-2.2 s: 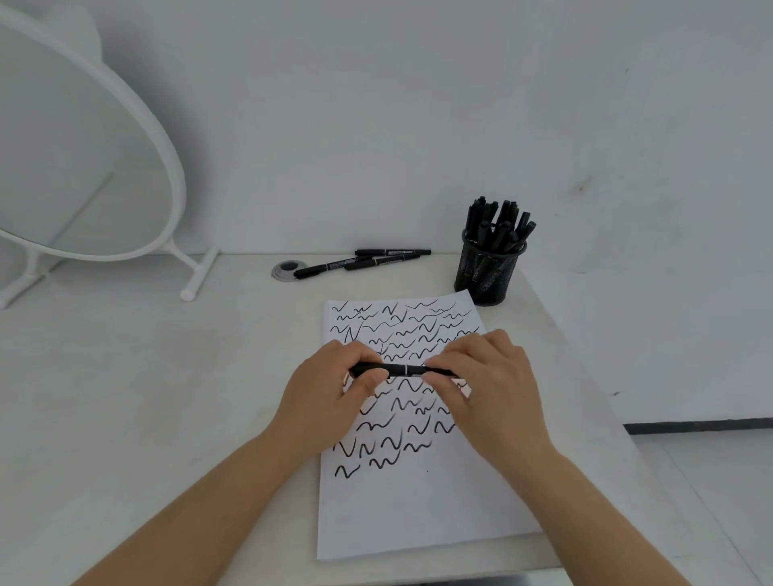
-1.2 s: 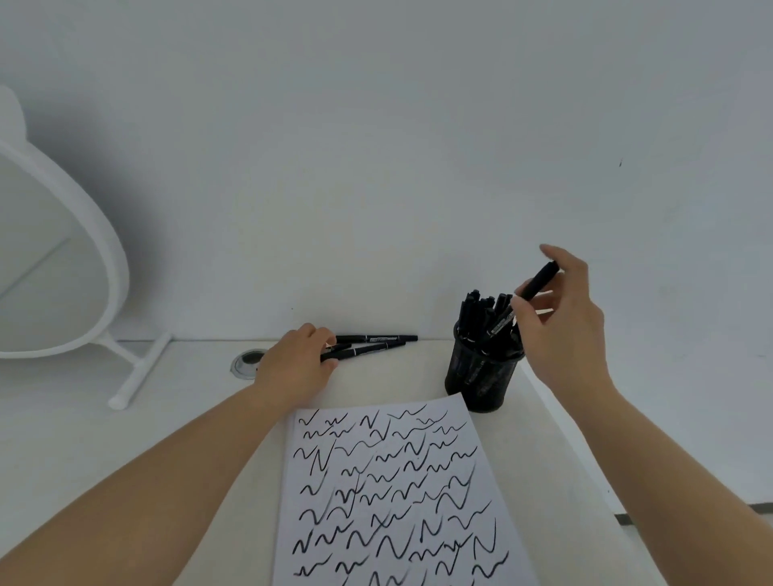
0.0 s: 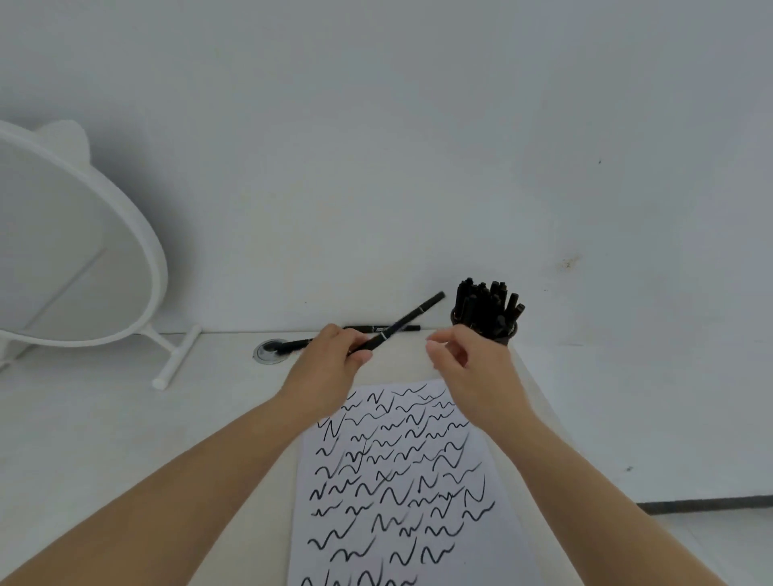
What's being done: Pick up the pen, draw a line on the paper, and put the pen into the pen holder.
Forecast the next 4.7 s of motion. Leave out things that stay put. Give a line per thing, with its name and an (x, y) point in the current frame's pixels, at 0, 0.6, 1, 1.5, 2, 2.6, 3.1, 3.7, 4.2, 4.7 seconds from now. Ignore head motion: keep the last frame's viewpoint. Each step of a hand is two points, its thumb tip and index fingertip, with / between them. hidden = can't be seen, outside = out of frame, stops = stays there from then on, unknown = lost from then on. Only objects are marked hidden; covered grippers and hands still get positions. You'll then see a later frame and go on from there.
black marker pen: (396, 326) (497, 475) (609, 490) (562, 513) (551, 518) (518, 485) (500, 502) (450, 510) (447, 514) (404, 462)
left hand: (367, 343)/(371, 338) (445, 494)/(451, 542) (398, 517)/(385, 519) (384, 493)/(383, 512) (387, 498)/(384, 525) (384, 503)/(384, 513) (393, 516)/(402, 508) (398, 521)/(402, 517) (393, 520)/(397, 535) (369, 472)/(371, 490)
right hand: (429, 338)/(424, 341) (462, 467)/(446, 494) (584, 461)/(563, 481) (524, 494)/(527, 514) (517, 504)/(521, 530) (512, 454)/(482, 476) (493, 488)/(495, 496) (442, 502)/(446, 512) (438, 506)/(441, 515) (458, 468)/(479, 427)

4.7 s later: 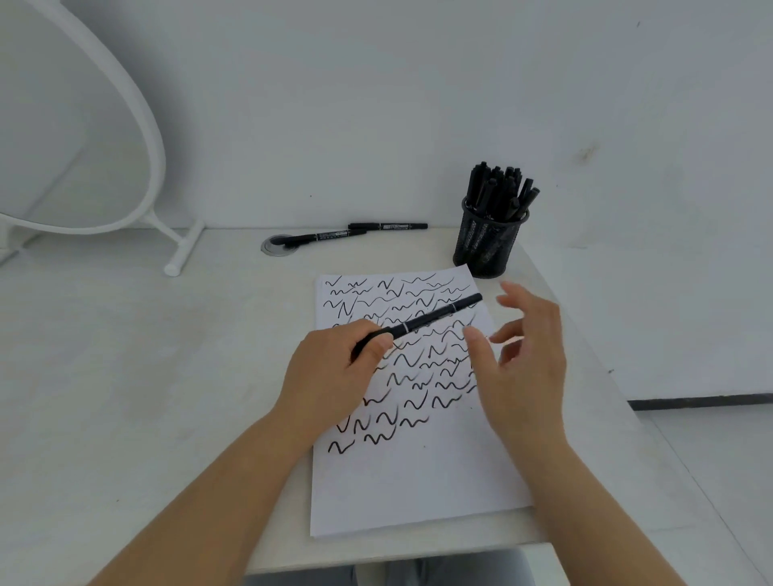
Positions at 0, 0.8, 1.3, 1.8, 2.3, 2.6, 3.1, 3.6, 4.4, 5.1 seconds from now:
black marker pen: (418, 323) (518, 174) (498, 172) (486, 202) hidden hidden hidden hidden hidden hidden
black marker pen: (324, 237) (321, 232) (328, 237) (335, 227) (384, 197) (437, 253) (517, 322) (554, 385) (563, 378) (505, 331)
left hand: (385, 329)/(387, 347) (313, 232)/(312, 224) (311, 236)/(312, 236) (318, 231)/(318, 230) (364, 217)/(364, 217) (412, 273)/(408, 280) (460, 343)/(450, 375) (384, 346)/(378, 356) (393, 362)/(391, 375) (379, 347)/(391, 351)
right hand: (470, 322)/(493, 283) (516, 162)/(541, 135) (496, 173)/(516, 125) (478, 193)/(486, 167) (471, 193)/(464, 188) (457, 235)/(437, 239) (498, 300)/(486, 334) (515, 368)/(524, 383) (515, 367)/(527, 378) (497, 318)/(497, 321)

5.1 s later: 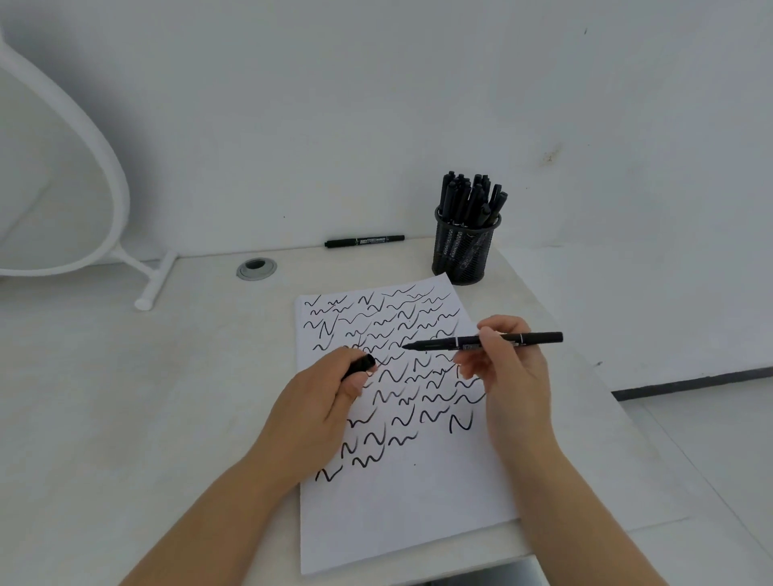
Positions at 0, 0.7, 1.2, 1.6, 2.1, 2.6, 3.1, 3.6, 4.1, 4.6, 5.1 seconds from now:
black marker pen: (483, 342) (448, 357) (424, 371) (424, 370) (426, 364) (421, 338) (470, 239) (502, 163) (476, 202) (469, 214) hidden
black marker pen: (365, 240) (365, 240) (365, 240) (365, 240) (365, 240) (365, 240) (365, 240) (366, 238) (369, 244) (365, 249) (387, 199)
left hand: (361, 368)/(374, 370) (378, 383)/(388, 390) (375, 382)/(386, 400) (372, 376)/(380, 409) (379, 375)/(393, 391) (389, 338)/(399, 339) (410, 236)/(402, 225) (348, 235)/(347, 227) (349, 241)/(352, 236) (342, 247)/(340, 245) (362, 224)/(365, 222)
right hand: (476, 328)/(477, 331) (464, 339)/(463, 349) (431, 363)/(435, 368) (429, 365)/(433, 369) (429, 355)/(431, 359) (425, 332)/(422, 310) (459, 235)/(458, 224) (499, 158)/(519, 111) (470, 190)/(472, 171) (464, 207)/(464, 188) (438, 205)/(424, 209)

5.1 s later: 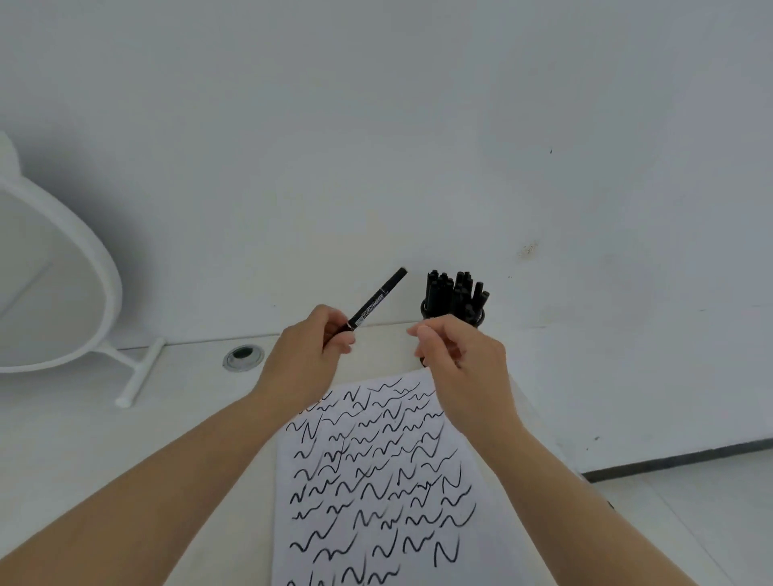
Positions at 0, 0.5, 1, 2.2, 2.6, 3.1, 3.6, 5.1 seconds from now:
black marker pen: (372, 303) (414, 466) (438, 542) (547, 501) (547, 498) (559, 485) (464, 469) (408, 508)
left hand: (348, 329)/(350, 329) (386, 496)/(383, 504) outside (359, 518)/(360, 545) (362, 520)/(361, 544) (357, 515)/(343, 544) (350, 517)/(365, 511) (353, 524)/(360, 559)
right hand: (419, 326)/(405, 332) (434, 442)/(406, 460) (412, 532)/(386, 584) (514, 492)/(515, 518) (514, 493)/(515, 516) (518, 471)/(514, 476) (451, 458)/(454, 470) (401, 497)/(400, 512)

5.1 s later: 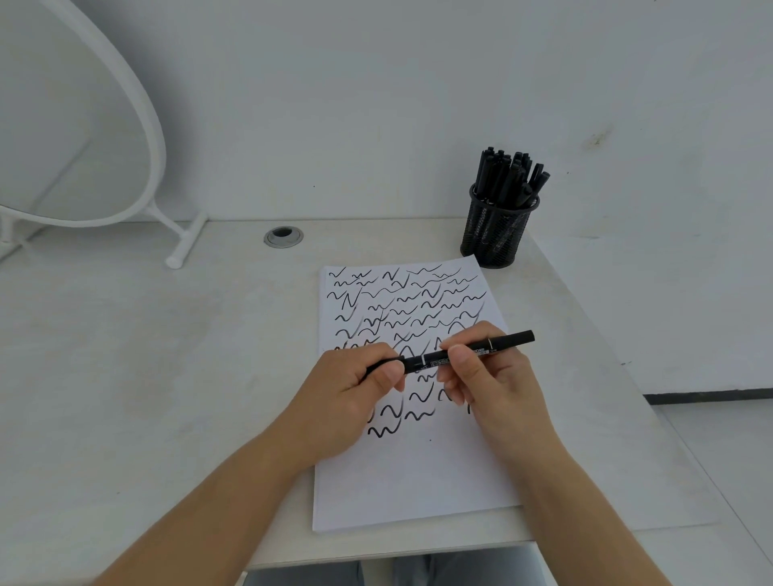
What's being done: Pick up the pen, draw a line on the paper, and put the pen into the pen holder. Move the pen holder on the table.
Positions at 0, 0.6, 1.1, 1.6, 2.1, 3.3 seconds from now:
black marker pen: (449, 355) (416, 324) (499, 270) (637, 168) (597, 153) (526, 200)
left hand: (397, 360)/(403, 388) (370, 332)/(374, 346) (497, 259)/(496, 241) (527, 226)/(478, 187) (524, 222)/(479, 178) (516, 226)/(476, 177)
right hand: (444, 344)/(444, 353) (478, 316)/(493, 290) (492, 289)/(497, 279) (634, 158)/(652, 153) (593, 147)/(629, 114) (547, 168)/(532, 186)

